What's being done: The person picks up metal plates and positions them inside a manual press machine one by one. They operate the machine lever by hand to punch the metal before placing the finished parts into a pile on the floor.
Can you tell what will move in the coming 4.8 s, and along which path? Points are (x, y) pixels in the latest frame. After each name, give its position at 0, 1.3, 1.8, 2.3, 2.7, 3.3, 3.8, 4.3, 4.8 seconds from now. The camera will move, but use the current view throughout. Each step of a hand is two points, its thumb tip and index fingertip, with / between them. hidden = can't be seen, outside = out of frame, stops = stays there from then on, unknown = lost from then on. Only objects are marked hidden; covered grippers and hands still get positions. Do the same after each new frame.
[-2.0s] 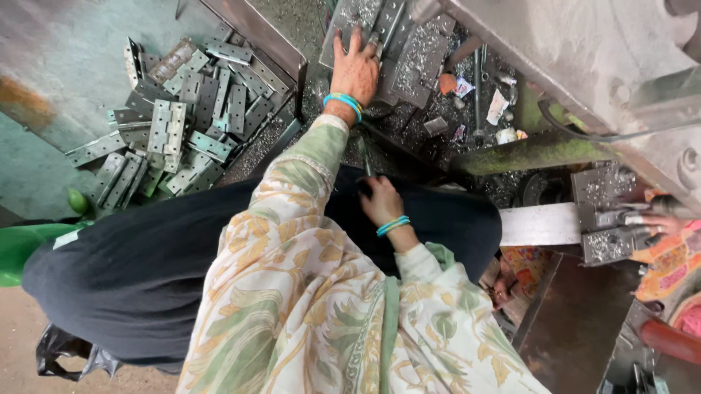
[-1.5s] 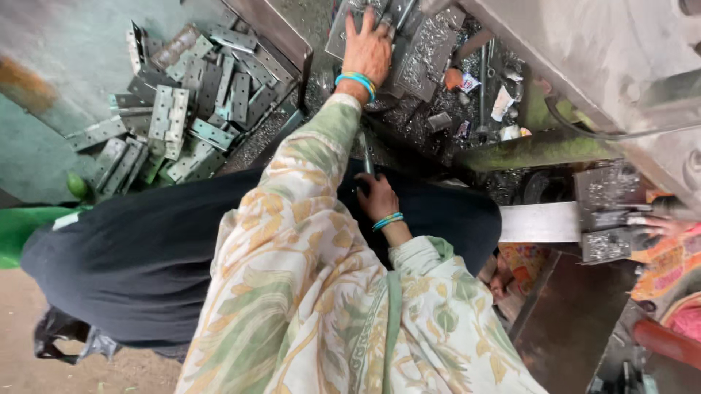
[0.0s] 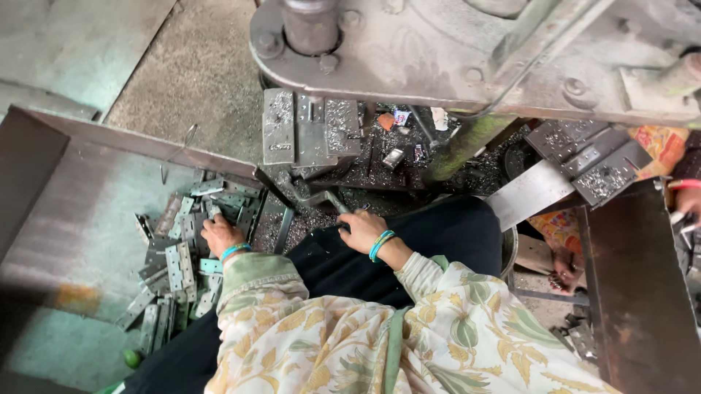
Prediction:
press lever with black grip: (335, 202) (340, 213) (339, 214) (345, 217) (348, 226) (345, 226) (347, 226) (346, 226) (344, 213)
steel hinge: (212, 214) (312, 139) (311, 133) (314, 126) (313, 129) (312, 127) (313, 116) (311, 111) (314, 124)
left hand: (228, 228)/(220, 218) (310, 169)/(297, 151) (315, 167)/(311, 162) (316, 163)/(312, 155) (316, 163)/(311, 150) (310, 153)/(308, 139) (312, 144)/(310, 132) (313, 137)/(309, 127) (316, 153)/(312, 147)
right hand: (340, 232)/(340, 222) (345, 243)/(345, 229) (343, 238)/(345, 225) (352, 241)/(351, 230) (355, 253)/(351, 244) (352, 253)/(350, 245) (354, 253)/(352, 245) (353, 253)/(351, 245) (349, 238)/(350, 227)

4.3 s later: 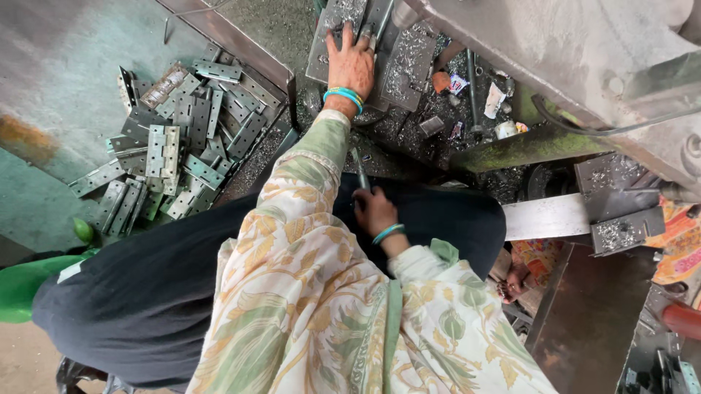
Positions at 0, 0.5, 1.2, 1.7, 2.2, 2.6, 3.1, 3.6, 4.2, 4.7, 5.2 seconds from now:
press lever with black grip: (360, 171) (367, 157) (372, 161) (372, 161) (367, 157) (370, 164) (367, 155) (364, 168) (367, 165) (356, 174) (347, 159)
steel hinge: (381, 24) (379, 41) (369, 98) (374, 79) (369, 57) (374, 53) (373, 41) (377, 37) (378, 31) (371, 37) hidden
left hand: (370, 57)/(369, 42) (366, 78)/(363, 68) (352, 111)/(355, 90) (344, 74)/(335, 50) (360, 88)/(360, 76) (361, 83)/(365, 69) (361, 71)/(363, 59) (362, 71)/(366, 57) (363, 68)/(366, 50) (359, 70)/(360, 53) (243, 137)/(238, 121)
right hand: (357, 201)/(357, 192) (362, 185)/(367, 174) (383, 148)/(397, 121) (395, 99)/(396, 86) (367, 179)/(373, 152) (363, 191)/(366, 176) (364, 181)/(367, 169) (361, 200)/(362, 187) (363, 194)/(365, 180) (354, 206)/(354, 192) (349, 191)/(350, 182)

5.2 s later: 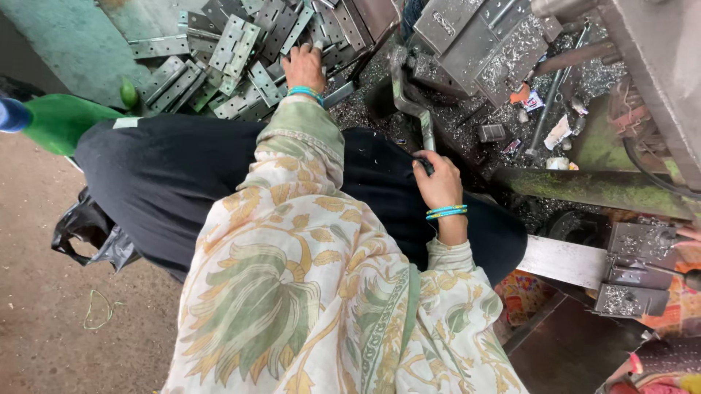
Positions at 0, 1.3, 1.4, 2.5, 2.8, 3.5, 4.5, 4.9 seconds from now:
press lever with black grip: (426, 129) (427, 127) (428, 126) (440, 135) (435, 135) (427, 141) (431, 140) (433, 137)
steel hinge: hidden hidden hidden (476, 45) (486, 27) (493, 15) (500, 13) (507, 7)
left hand: (318, 68)/(319, 49) (317, 67)/(323, 44) (317, 68)/(324, 43) (458, 85)/(459, 67) (458, 60)/(466, 45) (471, 44)/(476, 30) (473, 37)/(474, 29) (478, 35)/(490, 14)

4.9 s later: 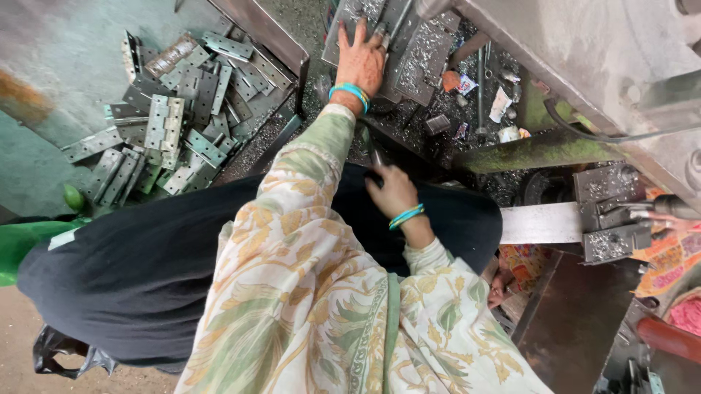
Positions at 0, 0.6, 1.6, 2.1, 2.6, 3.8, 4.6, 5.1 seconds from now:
steel hinge: (398, 24) (390, 24) (393, 91) (384, 58) (385, 49) (393, 33) (392, 27) (382, 34)
left hand: (382, 53)/(386, 33) (379, 52)/(377, 40) (372, 88)/(372, 73) (369, 84)/(368, 63) (371, 79)/(371, 65) (373, 63)/(375, 49) (379, 57)/(378, 50) (359, 68)/(360, 55)
right hand: (369, 182)/(373, 171) (360, 185)/(365, 174) (412, 117)/(434, 88) (387, 101)/(389, 83) (362, 190)/(364, 175) (358, 193)/(360, 182) (368, 185)/(372, 171) (358, 187)/(361, 174)

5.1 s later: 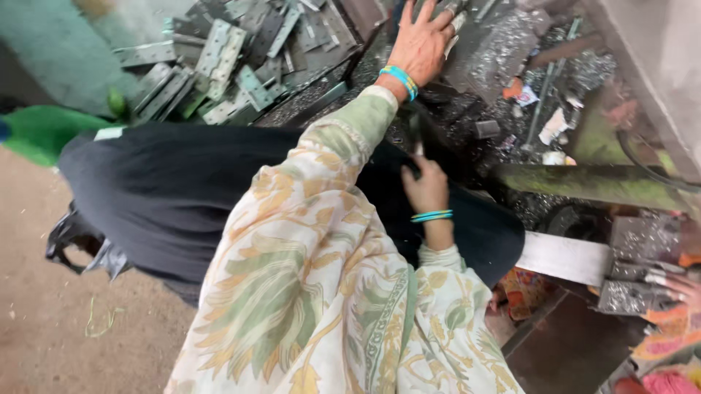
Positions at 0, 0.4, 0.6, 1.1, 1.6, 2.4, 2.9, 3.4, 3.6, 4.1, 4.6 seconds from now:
press lever with black grip: (417, 142) (410, 126) (410, 126) (425, 128) (433, 135) (421, 142) (415, 144) (412, 148) (421, 139) stops
steel hinge: hidden hidden hidden (295, 15) (476, 30) (474, 24) (480, 13) (479, 12) (484, 10) (480, 13) (452, 59)
left hand: (441, 45)/(446, 32) (278, 41)/(267, 9) (259, 39)/(252, 13) (289, 22)/outside (458, 87)/(474, 59) (450, 54)/(461, 32) (453, 46)/(460, 30) (462, 46)/(463, 29) (462, 37)/(466, 24) (456, 43)/(461, 27) (430, 87)/(439, 68)
right hand: (403, 170)/(411, 157) (402, 161)/(405, 152) (402, 162)/(405, 152) (408, 162)/(411, 154) (415, 161)/(421, 147) (404, 173)/(411, 160) (401, 176)/(409, 163) (396, 178)/(402, 167) (407, 166)/(417, 157) (408, 166)/(416, 157) (407, 162)/(418, 148)

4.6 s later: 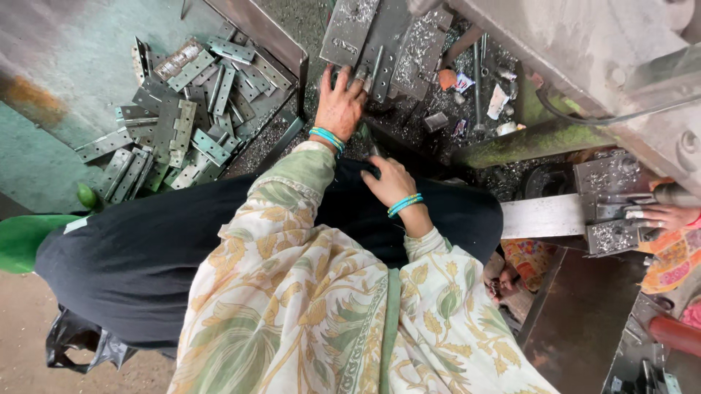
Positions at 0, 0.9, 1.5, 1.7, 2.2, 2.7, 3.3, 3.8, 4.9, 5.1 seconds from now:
press lever with black grip: (371, 147) (379, 154) (365, 155) (372, 146) (374, 146) (371, 152) (371, 144) (364, 159) (358, 137) (363, 140)
steel hinge: (375, 72) (380, 57) (383, 42) (387, 33) (389, 35) (388, 28) (387, 24) (382, 25) hidden hidden
steel hinge: hidden hidden hidden hidden hidden hidden hidden hidden (224, 81) (250, 37)
left hand: (364, 100)/(367, 83) (371, 85)/(365, 63) (370, 76)/(372, 60) (370, 71)/(374, 53) (371, 67)/(374, 51) (370, 59)/(374, 40) (373, 54)/(375, 37) (366, 60)/(364, 41) (217, 84)/(201, 79) (264, 59)/(246, 39)
right hand: (363, 171)/(370, 156) (385, 100)/(385, 82) (361, 189)/(362, 174) (366, 180)/(371, 166) (367, 174)/(373, 162) (364, 179)/(368, 167) (364, 174)/(369, 161) (356, 188)/(359, 172) (358, 171)/(359, 162) (359, 171)/(361, 162)

